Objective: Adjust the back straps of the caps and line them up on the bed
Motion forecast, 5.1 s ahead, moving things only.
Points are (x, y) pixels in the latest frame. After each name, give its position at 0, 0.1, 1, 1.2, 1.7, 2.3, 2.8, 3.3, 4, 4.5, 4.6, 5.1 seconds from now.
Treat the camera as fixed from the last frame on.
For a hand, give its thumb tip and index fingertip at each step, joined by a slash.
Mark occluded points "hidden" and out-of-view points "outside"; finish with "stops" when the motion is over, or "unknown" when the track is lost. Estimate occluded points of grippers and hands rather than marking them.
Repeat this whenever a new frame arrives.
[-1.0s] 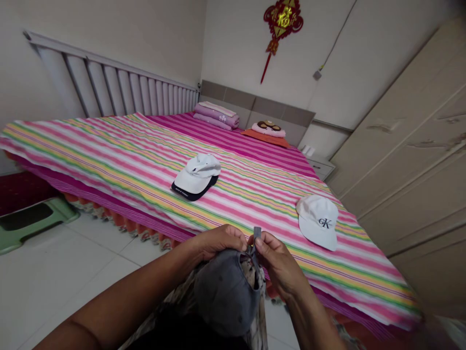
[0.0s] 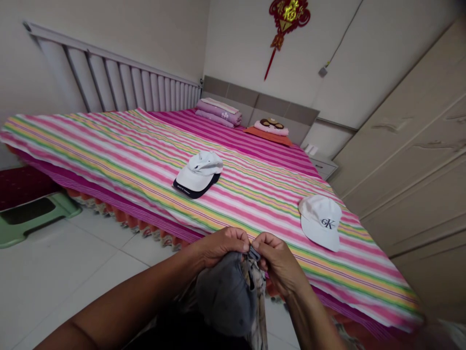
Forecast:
left hand: (249, 249)/(246, 247) (250, 250)/(247, 249) (252, 246)/(248, 247) (254, 248)/(249, 247) (253, 251)/(253, 250) (253, 250)/(252, 252) (249, 261)/(252, 252) (253, 269)/(257, 257) (250, 267)/(255, 257) (252, 266)/(254, 256) (250, 263)/(253, 252) (247, 261)/(249, 249)
right hand: (252, 241)/(257, 248) (251, 242)/(258, 249) (254, 252)/(255, 249) (256, 252)/(255, 250) (258, 255)/(256, 255) (258, 255)/(265, 259) (256, 259)/(255, 257) (258, 257)/(268, 259) (265, 254)/(268, 253) (256, 252)/(260, 259) (259, 249)/(259, 251) (257, 247)/(257, 246)

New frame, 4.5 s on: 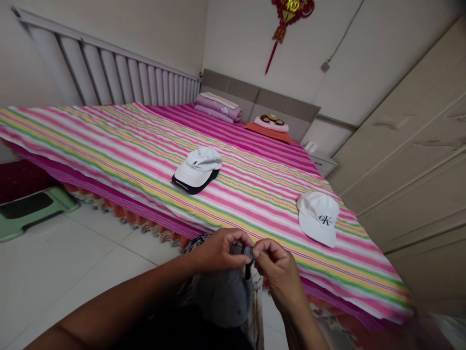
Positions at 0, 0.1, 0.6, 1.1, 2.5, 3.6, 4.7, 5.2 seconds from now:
left hand: (249, 261)/(252, 251) (248, 258)/(251, 247) (245, 256)/(246, 244) (241, 254)/(248, 249) (246, 267)/(251, 252) (245, 259)/(247, 250) stops
right hand: (253, 247)/(257, 254) (257, 244)/(257, 246) (255, 242)/(254, 242) (239, 256)/(240, 243) (251, 254)/(250, 262) (250, 253)/(248, 260) (250, 254)/(247, 255) (249, 252)/(248, 261)

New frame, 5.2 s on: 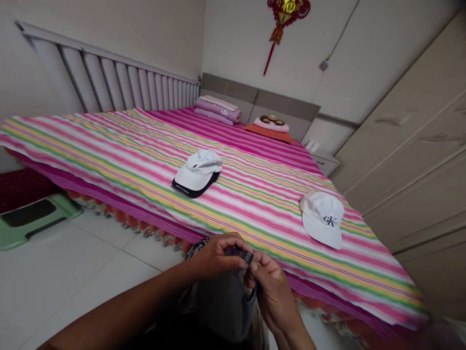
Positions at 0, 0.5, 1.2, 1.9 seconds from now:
left hand: (247, 265)/(249, 253) (248, 263)/(252, 250) (248, 260)/(250, 255) (247, 254)/(251, 254)

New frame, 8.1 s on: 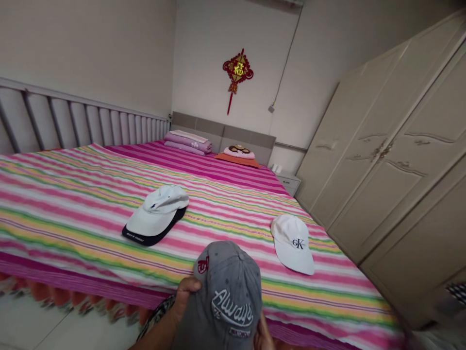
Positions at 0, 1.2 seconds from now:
gray baseball cap: (224, 297) (255, 232)
left hand: (200, 287)/(219, 282) (245, 219)/(245, 217)
right hand: (260, 301)/(239, 296) (271, 225)/(267, 229)

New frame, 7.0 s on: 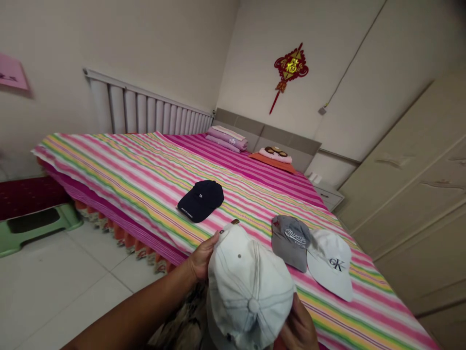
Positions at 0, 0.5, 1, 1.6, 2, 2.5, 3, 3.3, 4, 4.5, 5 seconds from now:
white cap with brass buckle: (250, 292) (245, 304) (235, 327) (237, 338) (237, 342) (232, 339) (231, 340) (231, 339) (234, 340) stops
left hand: (222, 234)/(236, 240) (222, 255)/(227, 251) (229, 278)/(234, 269) (245, 277)/(245, 279) (246, 281)/(246, 285) (248, 281)/(247, 286) (249, 280)/(247, 285) (248, 280)/(247, 285) (254, 285)/(251, 291) stops

